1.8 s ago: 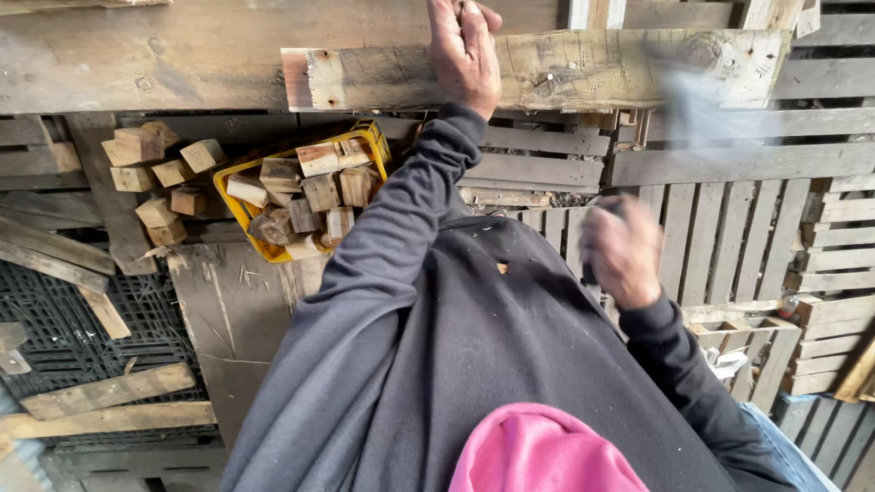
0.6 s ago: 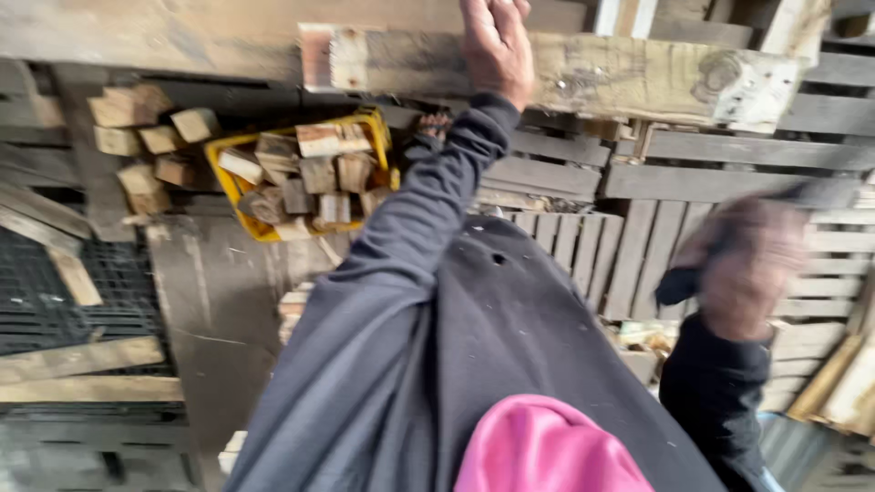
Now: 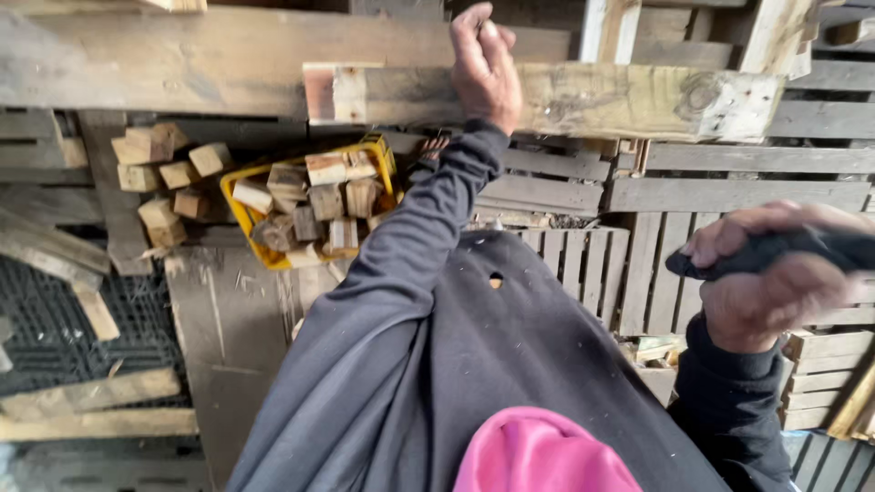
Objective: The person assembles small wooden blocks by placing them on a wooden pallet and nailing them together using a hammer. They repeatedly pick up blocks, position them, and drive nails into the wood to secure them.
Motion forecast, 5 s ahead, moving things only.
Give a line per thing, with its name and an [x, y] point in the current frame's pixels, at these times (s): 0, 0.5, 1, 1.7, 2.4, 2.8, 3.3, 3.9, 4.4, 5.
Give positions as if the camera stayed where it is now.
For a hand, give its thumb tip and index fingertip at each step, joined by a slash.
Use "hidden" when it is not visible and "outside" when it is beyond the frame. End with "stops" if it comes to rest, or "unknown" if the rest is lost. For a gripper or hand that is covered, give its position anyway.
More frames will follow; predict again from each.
claw hammer with black handle: [820, 249] [515, 203] [535, 189] outside outside outside outside outside outside outside
wooden plank with blocks attached: [554, 98] [554, 98] [554, 98] [554, 98] [566, 77] [565, 67] [552, 74] [526, 84] [495, 89] [495, 89]
small reddish wooden block: [320, 93] hidden hidden [351, 89] [373, 91] [369, 82] [364, 102] hidden hidden hidden
left hand: [486, 27]/[488, 12] [439, 66]/[437, 56] [453, 57]/[460, 65] [372, 132]/[324, 52] [406, 122]/[371, 52] [402, 112]/[370, 39] [370, 112]/[335, 52] [374, 87]/[361, 85] [370, 81]/[349, 77] [367, 84]/[345, 94]
right hand: [771, 274]/[727, 243] [529, 266]/[538, 266] [537, 247]/[537, 237] [540, 37]/outside [429, 122]/[417, 47] [436, 103]/[420, 37] [437, 112]/[422, 43] [437, 113]/[433, 50] [457, 107]/[442, 21] [599, 21]/[620, 2]

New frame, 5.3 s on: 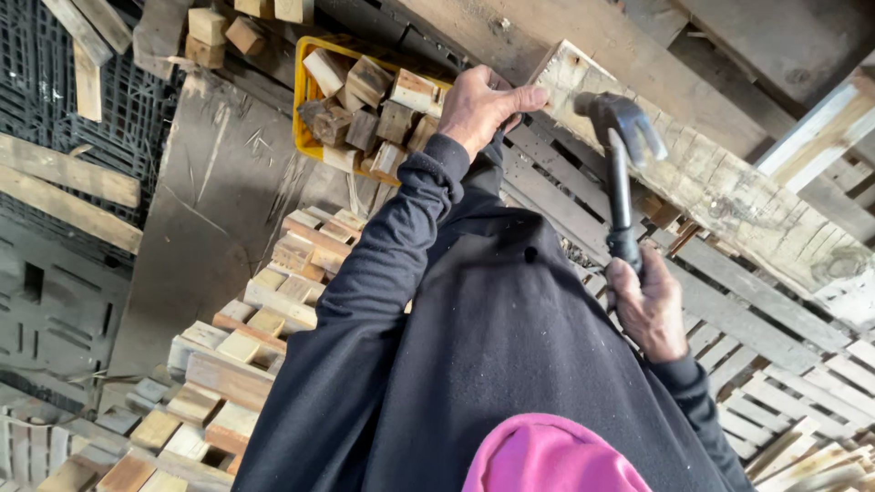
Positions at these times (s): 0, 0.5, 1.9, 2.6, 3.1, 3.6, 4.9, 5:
claw hammer with black handle: [619, 191] [593, 182] [603, 189] [645, 168] [641, 176] [626, 177] outside outside
bunch of metal nails: hidden [496, 129] [568, 58] [574, 56] [572, 49] hidden hidden hidden
left hand: [544, 92]/[511, 96] [486, 96]/[512, 99] [569, 68]/[568, 52] [573, 64]/[574, 53] [573, 52]/[575, 45] outside [508, 2]/[501, 6] [510, 0]/[507, 7]
right hand: [615, 265]/[618, 256] [582, 245]/[594, 245] [589, 250]/[587, 250] [624, 242]/[621, 231] [626, 252]/[621, 244] [610, 236]/[608, 238] outside/[869, 265] [799, 282]/[786, 225]

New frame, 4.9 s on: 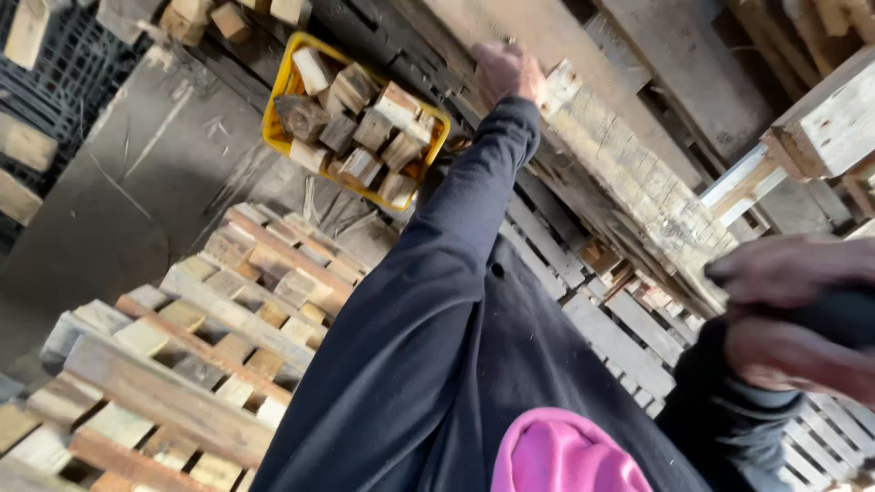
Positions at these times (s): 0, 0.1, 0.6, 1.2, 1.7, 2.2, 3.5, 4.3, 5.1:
claw hammer with black handle: [841, 312] [809, 296] [597, 159] [587, 221] [600, 234] [682, 241] [702, 193] [567, 224] [598, 336]
wooden plank with blocks attached: [643, 184] [643, 184] [643, 184] [643, 184] [643, 184] [643, 184] [643, 184] [643, 184] [774, 262]
bunch of metal nails: hidden hidden hidden [537, 129] [573, 120] hidden hidden hidden hidden
left hand: [506, 43]/[499, 47] [509, 42]/[504, 48] [518, 33]/[502, 42] [544, 110]/[545, 121] [574, 127]/[574, 123] [580, 76]/[579, 70] [599, 43]/[579, 68] [578, 46]/[551, 44] [569, 169]/[610, 130]
right hand: [804, 307]/[785, 260] [738, 268]/[726, 228] [580, 220]/[571, 229] [568, 264]/[560, 271] [575, 284]/[565, 288] [626, 306]/[617, 293] [672, 281]/[655, 288] [550, 279]/[542, 281] [561, 359]/[544, 353]

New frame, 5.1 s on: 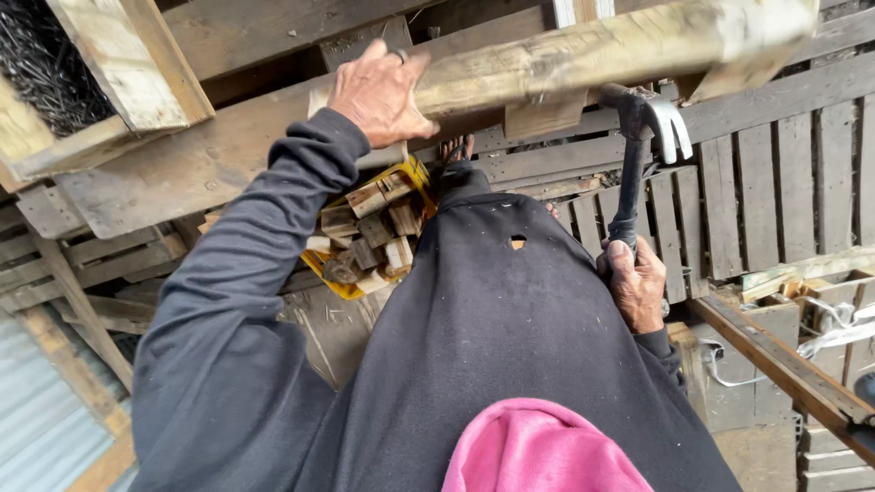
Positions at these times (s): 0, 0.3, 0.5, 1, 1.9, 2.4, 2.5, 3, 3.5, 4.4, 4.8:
claw hammer with black handle: [632, 184] [610, 196] [628, 219] [642, 203] [824, 188] [726, 166] [844, 251] outside [658, 155] [672, 78] [532, 114]
wooden plank with blocks attached: [561, 66] [531, 62] [469, 92] [402, 105] [440, 99] [434, 98] [434, 98] [422, 66] [350, 124] [374, 208] [383, 210]
small reddish wooden block: hidden [350, 164] [290, 182] [290, 181] [289, 178] [287, 180] [287, 180] [278, 177] [251, 236] [414, 351] [406, 350]
left hand: [431, 128]/[420, 61] [395, 117]/[394, 86] [322, 145]/[333, 108] [328, 183]/[290, 95] [510, 94]/[496, 69] [499, 90]/[492, 69] [502, 92]/[488, 66] [486, 56]/[472, 29] [404, 107]/[383, 91] [386, 178]/[381, 185] [409, 167]/[393, 173]
right hand: [617, 243]/[608, 246] [604, 249]/[601, 249] [614, 269]/[608, 272] [625, 254]/[618, 255] [747, 295]/[715, 228] [683, 218]/[660, 227] [734, 313]/[708, 252] [804, 215]/[760, 218] [646, 225]/[632, 226] [644, 171]/[619, 168] [535, 162]/[542, 155]

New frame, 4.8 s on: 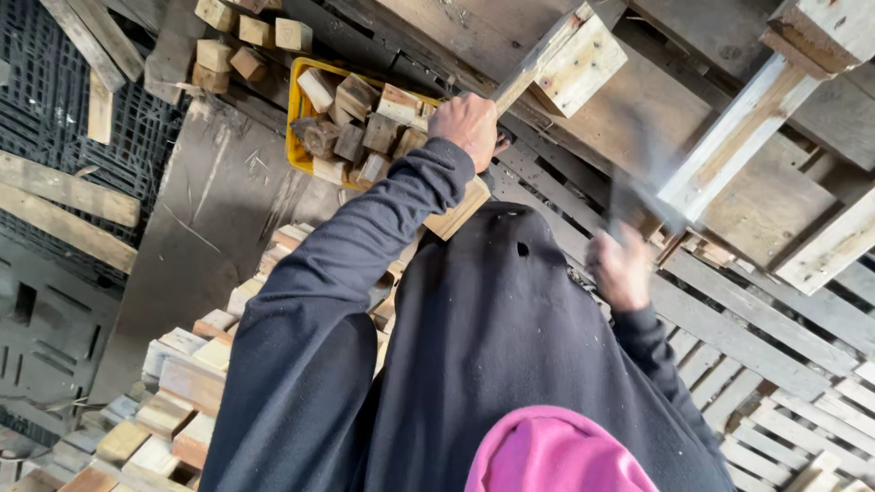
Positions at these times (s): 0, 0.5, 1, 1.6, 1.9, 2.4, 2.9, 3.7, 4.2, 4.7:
claw hammer with black handle: [622, 198] [618, 204] [636, 112] [617, 6] outside outside hidden hidden hidden hidden
wooden plank with blocks attached: [458, 150] [461, 148] [423, 108] outside outside [763, 344] [530, 435] [425, 453] [395, 449] [388, 416]
small reddish wooden block: [353, 271] [349, 260] [345, 250] [565, 161] [593, 236] [598, 329] [446, 392] [466, 423] [417, 420] [401, 390]
left hand: [494, 141]/[477, 132] [511, 139]/[484, 135] [457, 94]/[436, 91] outside outside [646, 64]/[656, 44] [470, 422]/[474, 398] [454, 454]/[463, 442] [407, 416]/[418, 425] [389, 383]/[401, 398]
right hand: [604, 232]/[602, 231] [597, 235]/[590, 252] [614, 160]/[613, 171] [657, 33]/outside [637, 136]/[624, 120] [634, 327]/[674, 342] [495, 402]/[494, 392] [441, 424]/[450, 415] [440, 408]/[446, 402] [422, 398]/[430, 391]

